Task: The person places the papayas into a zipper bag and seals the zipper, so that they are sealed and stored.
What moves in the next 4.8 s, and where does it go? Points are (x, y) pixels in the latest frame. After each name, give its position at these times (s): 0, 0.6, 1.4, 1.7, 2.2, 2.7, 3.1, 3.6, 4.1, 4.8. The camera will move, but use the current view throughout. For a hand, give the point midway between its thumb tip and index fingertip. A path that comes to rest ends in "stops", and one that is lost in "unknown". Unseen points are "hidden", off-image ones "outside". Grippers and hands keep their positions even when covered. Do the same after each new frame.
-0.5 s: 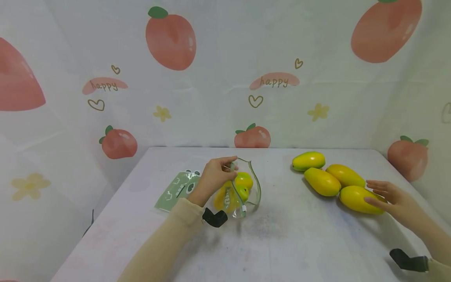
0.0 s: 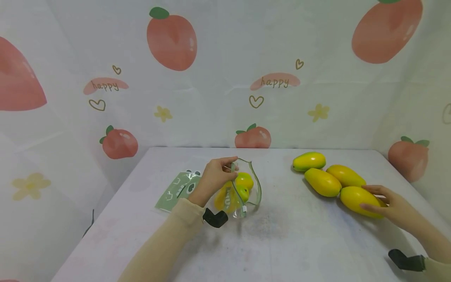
yellow papaya: (362, 201) (362, 203) (364, 199) (360, 194) (342, 188) (324, 186) (310, 188) (295, 190) (282, 195) (269, 190)
right hand: (363, 198) (364, 200) (365, 197) (359, 193) (340, 187) (324, 185) (309, 186) (293, 189) (280, 194) (266, 189)

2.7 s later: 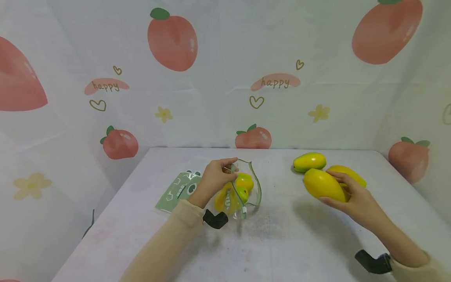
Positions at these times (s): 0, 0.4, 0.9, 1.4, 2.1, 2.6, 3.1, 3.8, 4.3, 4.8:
yellow papaya: (325, 186) (310, 188) (296, 190) (282, 195) (269, 191) (261, 190) (255, 191) (250, 191) (246, 192) (243, 191)
right hand: (324, 185) (309, 187) (294, 189) (280, 194) (267, 190) (260, 189) (255, 192) (252, 191) stops

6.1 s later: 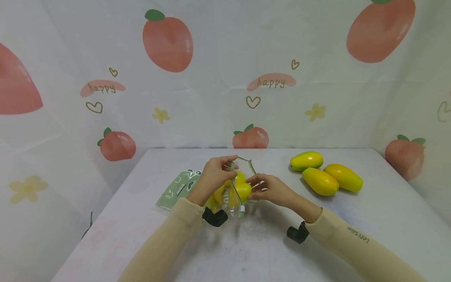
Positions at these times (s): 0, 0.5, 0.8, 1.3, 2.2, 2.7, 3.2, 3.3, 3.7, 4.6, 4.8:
yellow papaya: (320, 182) (320, 182) (320, 182) (320, 182) (320, 182) (320, 182) (318, 182) (316, 182) (313, 183) (307, 185) (306, 185)
right hand: (245, 191) (247, 190) (248, 188) (261, 174) (323, 162) (323, 170) (319, 175) (317, 177) (314, 181) (308, 184) (307, 183)

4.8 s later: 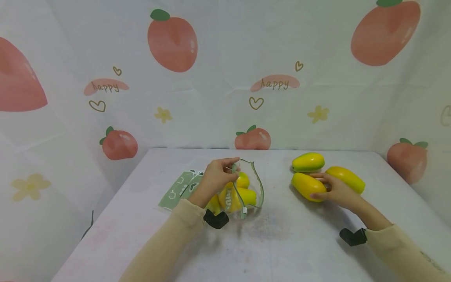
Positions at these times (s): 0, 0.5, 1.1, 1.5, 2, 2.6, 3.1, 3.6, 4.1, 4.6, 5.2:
yellow papaya: (309, 186) (306, 179) (298, 178) (289, 179) (279, 185) (271, 193) (265, 195) (258, 194) (251, 190) (247, 184) (244, 180)
right hand: (309, 185) (308, 179) (301, 178) (291, 180) (281, 185) (272, 194) (267, 196) (261, 195) (255, 189) (253, 184) (251, 180)

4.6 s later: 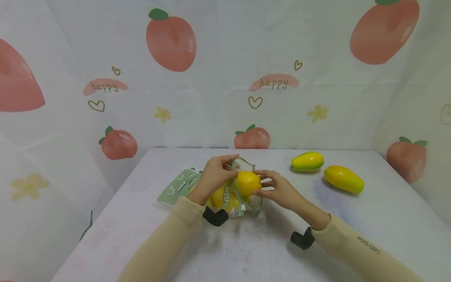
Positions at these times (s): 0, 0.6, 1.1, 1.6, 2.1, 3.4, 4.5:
yellow papaya: (246, 183) (243, 179) (240, 178) (238, 177) stops
right hand: (252, 183) (250, 179) (246, 178) (242, 177) (239, 177) (276, 155) (341, 156)

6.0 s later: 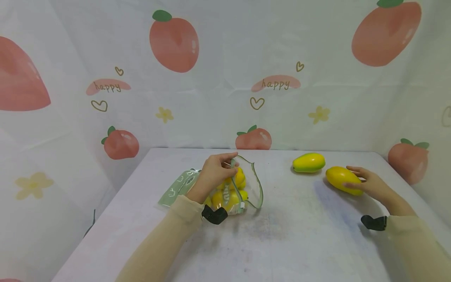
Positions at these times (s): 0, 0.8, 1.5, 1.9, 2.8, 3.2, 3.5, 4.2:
yellow papaya: (345, 180) (343, 181) (328, 164) (317, 160) (293, 168) (284, 174) (275, 180) (262, 184)
right hand: (347, 176) (344, 178) (330, 161) (318, 157) (293, 167) (283, 173) (273, 180) (260, 183)

